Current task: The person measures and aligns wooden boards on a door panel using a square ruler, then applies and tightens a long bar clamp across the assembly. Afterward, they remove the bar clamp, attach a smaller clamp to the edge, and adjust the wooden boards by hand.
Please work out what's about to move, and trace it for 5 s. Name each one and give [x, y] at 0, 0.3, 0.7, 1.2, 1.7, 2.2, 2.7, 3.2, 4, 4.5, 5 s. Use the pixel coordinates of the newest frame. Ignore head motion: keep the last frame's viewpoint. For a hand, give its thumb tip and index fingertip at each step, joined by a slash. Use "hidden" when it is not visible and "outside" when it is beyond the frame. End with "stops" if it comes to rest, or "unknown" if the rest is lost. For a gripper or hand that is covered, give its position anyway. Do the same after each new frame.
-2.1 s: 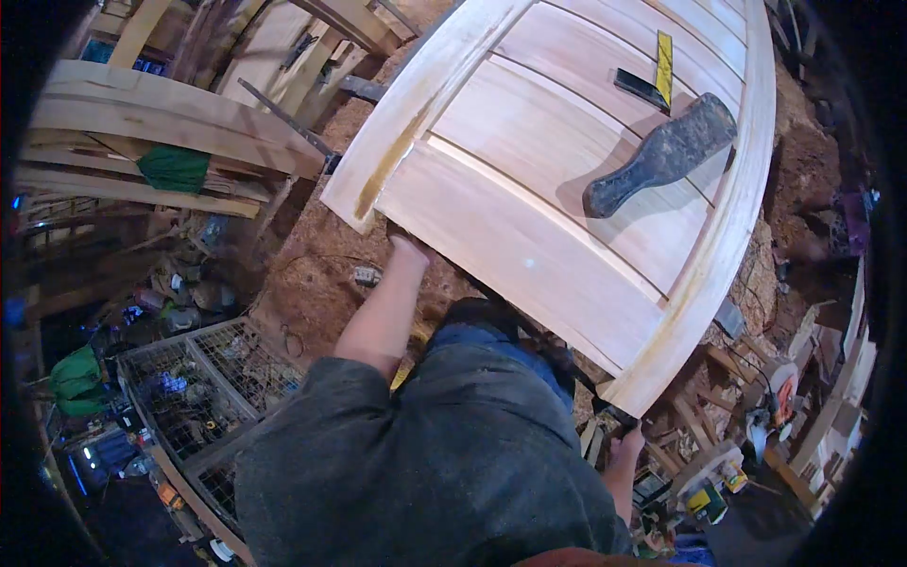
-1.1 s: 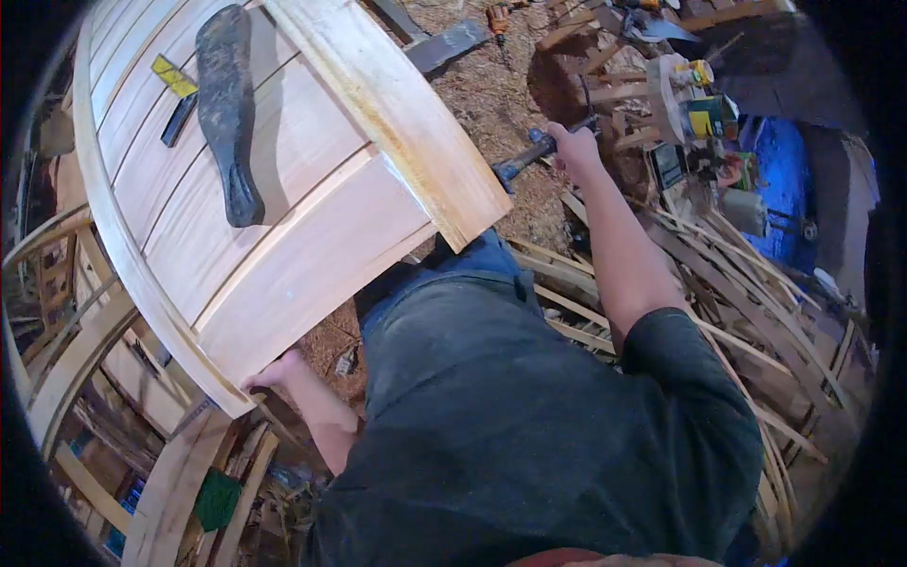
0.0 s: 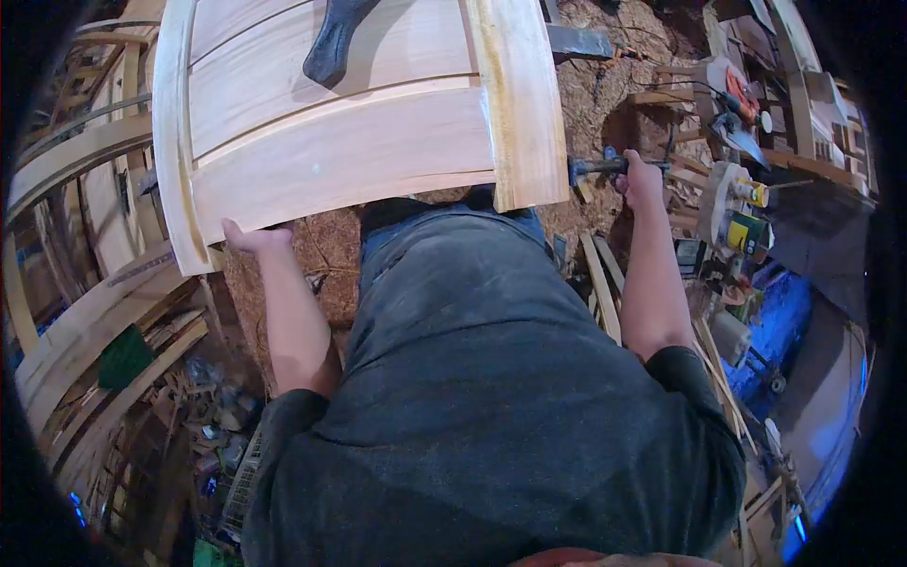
long bar clamp with blue jaws: [592, 166] [592, 165] [591, 174] [589, 171] [602, 169] [613, 163] [601, 166] [600, 165] [602, 150] [597, 155] [604, 173]
right hand: [626, 147]/[626, 165] [626, 150]/[627, 166] [627, 156]/[627, 171] [628, 151]/[628, 167] [645, 159]/[638, 180] [696, 153]/[685, 152] [671, 158]/[648, 171] [670, 144]/[644, 154] [680, 162]/[679, 164] [639, 107]/[647, 113] [659, 151]/[664, 131]

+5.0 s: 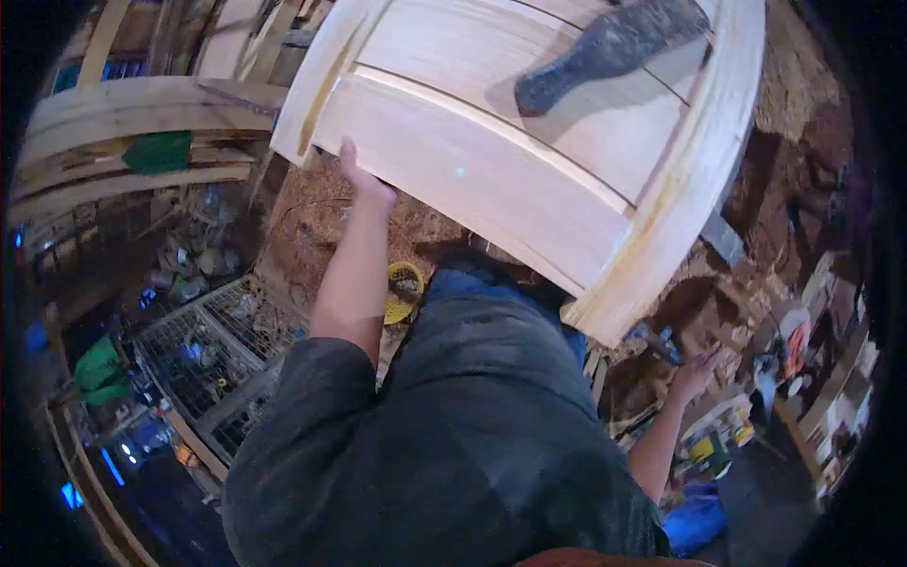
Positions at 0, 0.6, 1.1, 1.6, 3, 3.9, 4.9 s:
long bar clamp with blue jaws: [652, 339] [656, 343] [603, 313] [539, 282] [606, 303] [655, 340] [278, 114]
left hand: [350, 141]/[374, 128] [366, 146]/[390, 134] [425, 169]/[441, 161] [444, 179]/[449, 173] [453, 186]/[470, 175] [436, 181]/[447, 180] [272, 147]/[289, 147]
right hand: [701, 358]/[718, 347] [699, 348]/[716, 330] [691, 374]/[705, 353] [698, 369]/[697, 359] [692, 380]/[686, 354] [701, 367]/[693, 364] [567, 61]/[569, 68]

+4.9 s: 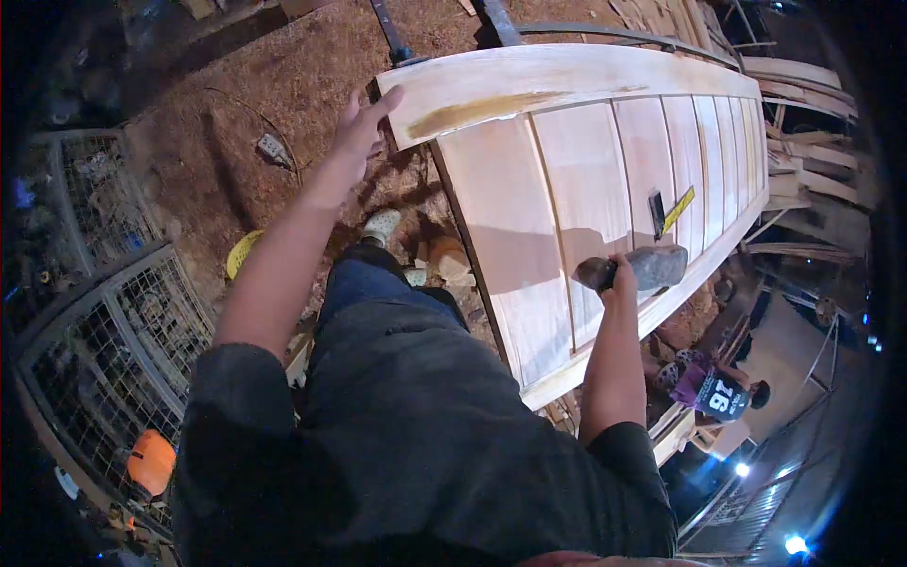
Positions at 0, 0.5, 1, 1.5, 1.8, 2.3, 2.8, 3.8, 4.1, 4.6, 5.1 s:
dark wooden club mallet: [641, 268] [750, 336] outside hidden outside outside outside [621, 441] [622, 508] [623, 416] [623, 372]
left hand: [400, 96]/[384, 96] [423, 86]/[416, 83] [420, 82]/[392, 79] [419, 89]/[388, 90] [421, 80]/[395, 83] [422, 84]/[390, 85] [425, 80]/[391, 83] [610, 319]/[620, 301] [603, 317]/[617, 302] [606, 317]/[618, 307] [609, 311]/[617, 302]
right hand: [614, 254]/[611, 258] [681, 344]/[706, 338] unknown

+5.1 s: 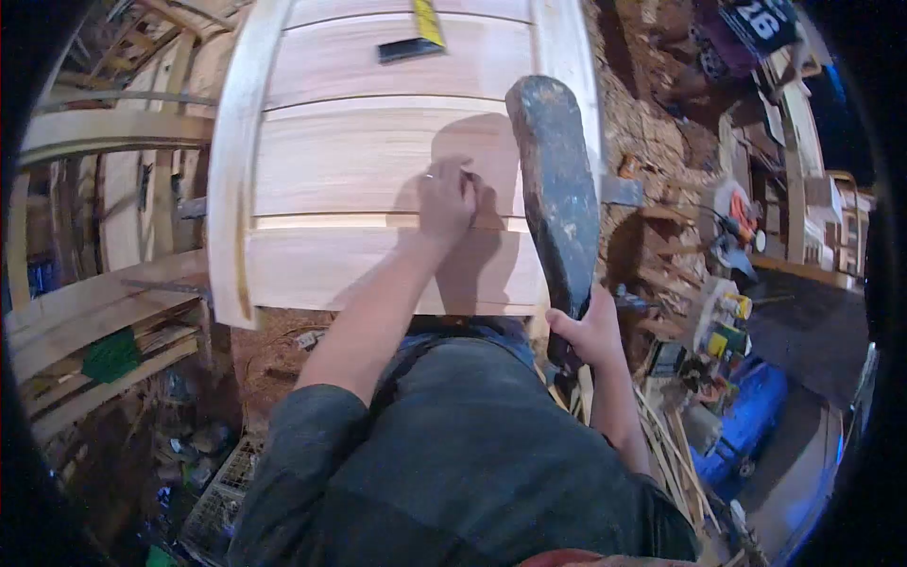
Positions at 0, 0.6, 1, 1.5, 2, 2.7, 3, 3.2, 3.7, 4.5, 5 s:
dark wooden club mallet: [556, 198] [354, 162] [357, 155] [376, 148] stops
wooden panel door: [397, 120] [397, 120] [397, 120] [397, 120] [415, 101] [399, 100] [397, 107] stops
left hand: [464, 181]/[458, 164] [212, 213]/[216, 224] [211, 209]/[222, 221] [208, 207]/[233, 208] [213, 208]/[228, 213] [223, 206]/[232, 229] [221, 206]/[230, 222] [221, 205]/[226, 224] [228, 224]/[245, 198] [232, 250]/[261, 230] [235, 287]/[257, 270]
right hand: [549, 315]/[563, 284] [376, 254]/[400, 211] [414, 214]/[431, 185] [621, 248]/[621, 258] [597, 243]/[592, 256] [607, 232]/[604, 259] [602, 230]/[601, 256] [605, 231]/[606, 251] [599, 320]/[612, 316] [544, 371]/[561, 363] [559, 377]/[568, 370]

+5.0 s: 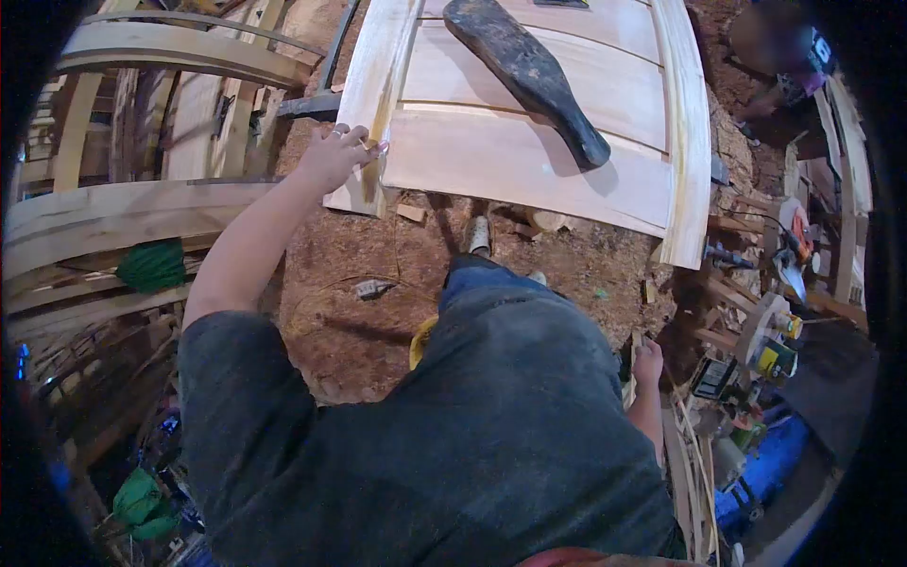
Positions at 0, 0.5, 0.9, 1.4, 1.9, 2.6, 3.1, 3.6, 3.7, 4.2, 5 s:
left hand: [346, 164]/[377, 151] [437, 238]/[442, 225] [411, 279]/[417, 254] [352, 271]/[350, 248] [343, 242]/[343, 221] [325, 150]/[327, 143] [357, 151]/[358, 155] [360, 148]/[360, 152] [360, 148]/[360, 152] [360, 159]/[356, 164] [526, 144]/[503, 147]
right hand: [641, 346]/[648, 341] [627, 347]/[629, 341] [620, 295]/[619, 294] [536, 291]/[540, 287] [550, 328]/[552, 328] [561, 348]/[560, 347] [484, 372]/[484, 374] [478, 332]/[479, 331] [466, 336]/[466, 338] [485, 340]/[485, 340] [516, 406]/[519, 404]

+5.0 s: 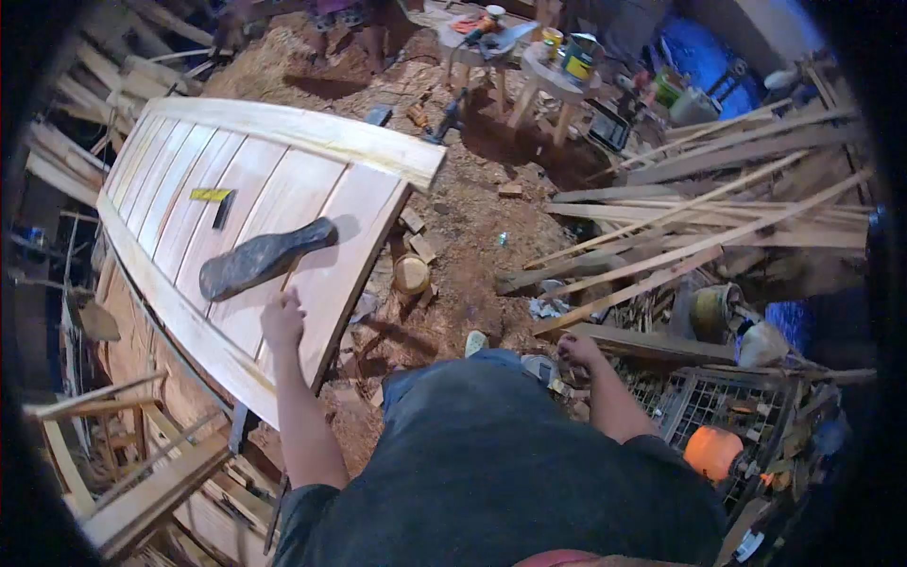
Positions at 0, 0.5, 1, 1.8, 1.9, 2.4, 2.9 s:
left hand: [290, 288]/[294, 303] [400, 170]/[396, 177] [362, 72]/[360, 84] [365, 104]/[342, 109] [364, 103]/[340, 107] [332, 99]/[308, 103] [295, 108]/[275, 110]
right hand: [558, 344]/[559, 341] [598, 342]/[596, 346] [616, 230]/[613, 236] [563, 70]/[564, 73] [545, 52]/[547, 56] [492, 71]/[496, 73] [433, 90]/[438, 94]

